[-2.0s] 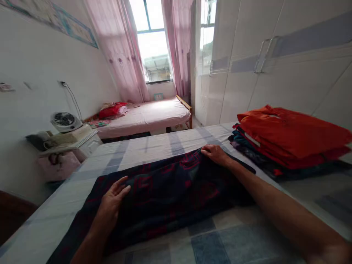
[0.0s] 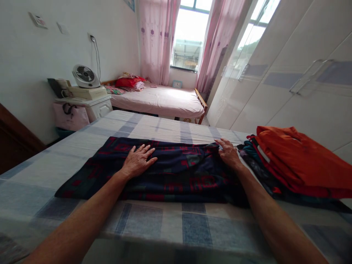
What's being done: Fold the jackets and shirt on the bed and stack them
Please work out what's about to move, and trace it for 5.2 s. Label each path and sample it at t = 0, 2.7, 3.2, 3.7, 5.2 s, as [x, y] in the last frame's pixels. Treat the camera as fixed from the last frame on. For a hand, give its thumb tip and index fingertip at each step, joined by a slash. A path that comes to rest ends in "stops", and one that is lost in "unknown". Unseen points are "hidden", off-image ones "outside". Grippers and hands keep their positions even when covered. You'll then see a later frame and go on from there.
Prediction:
dark plaid shirt: [165, 172] [189, 169] [219, 173] [223, 175] [201, 130]
right hand: [220, 149]/[215, 141] [179, 147]/[164, 149] [249, 171]/[240, 163] [271, 187]/[268, 181] [234, 97]/[233, 90]

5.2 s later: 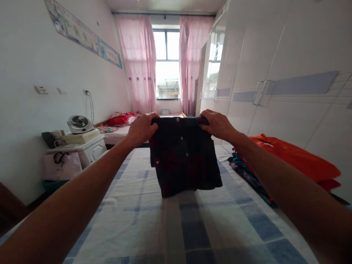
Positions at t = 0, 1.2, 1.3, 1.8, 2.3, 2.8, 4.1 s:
dark plaid shirt: [184, 155] [189, 199] [188, 198] [191, 191] [188, 191] [189, 190] [188, 197]
left hand: [155, 125]/[160, 120] [185, 194]/[188, 184] [186, 195]/[189, 187] [199, 222]/[206, 208] [199, 223]/[206, 208] [199, 222]/[205, 208] [166, 175]/[165, 169]
right hand: [202, 125]/[200, 120] [194, 187]/[191, 178] [196, 181]/[193, 175] [193, 162]/[193, 162] [195, 171]/[194, 165] unknown

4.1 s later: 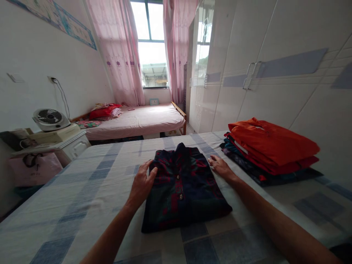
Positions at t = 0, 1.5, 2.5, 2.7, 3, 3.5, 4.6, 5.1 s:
dark plaid shirt: [183, 187] [245, 91] [273, 144] stops
left hand: [158, 169]/[157, 161] [252, 87]/[245, 77] [184, 185]/[188, 183] stops
right hand: [209, 159]/[207, 155] [290, 87]/[284, 82] [198, 165]/[195, 156] [189, 172]/[187, 165] [190, 173]/[187, 168] [190, 173]/[187, 168] [190, 173]/[187, 168] [194, 170]/[190, 162]

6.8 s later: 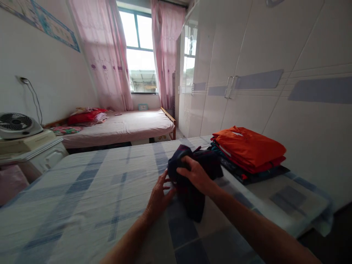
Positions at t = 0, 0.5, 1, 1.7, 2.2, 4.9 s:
dark plaid shirt: [194, 175] [183, 176] [136, 156] [83, 165] [105, 186] [45, 202]
left hand: [174, 188]/[171, 172] [167, 182]/[166, 180] [105, 134]/[103, 130] [42, 146]/[56, 140] [119, 190]/[115, 173] [142, 193]/[144, 183]
right hand: [179, 168]/[179, 166] [213, 153]/[209, 153] [203, 163]/[200, 163] [200, 165]/[198, 166] [200, 167]/[198, 167] unknown

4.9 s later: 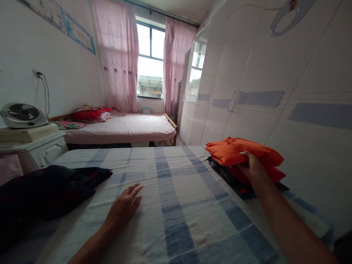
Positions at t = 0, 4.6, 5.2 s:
orange jacket: hidden [6, 201] [58, 177]
left hand: [140, 196]/[143, 187] [104, 166]/[103, 156] [146, 199]/[147, 194]

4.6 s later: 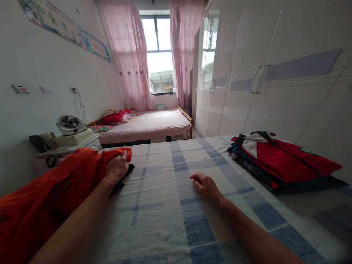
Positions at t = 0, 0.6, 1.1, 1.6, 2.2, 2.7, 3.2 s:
orange jacket: [58, 191] [89, 173] stops
red and white zip jacket: [286, 158] [286, 158] [251, 166] [213, 175] [169, 185] [175, 187] [177, 187]
left hand: [126, 162]/[125, 153] [164, 191]/[166, 186] [164, 189]/[166, 188] [162, 188]/[167, 184] [145, 179]/[143, 168] [159, 181]/[159, 172] [173, 178]/[168, 182]
right hand: [195, 181]/[190, 179] [249, 157]/[248, 151] unknown

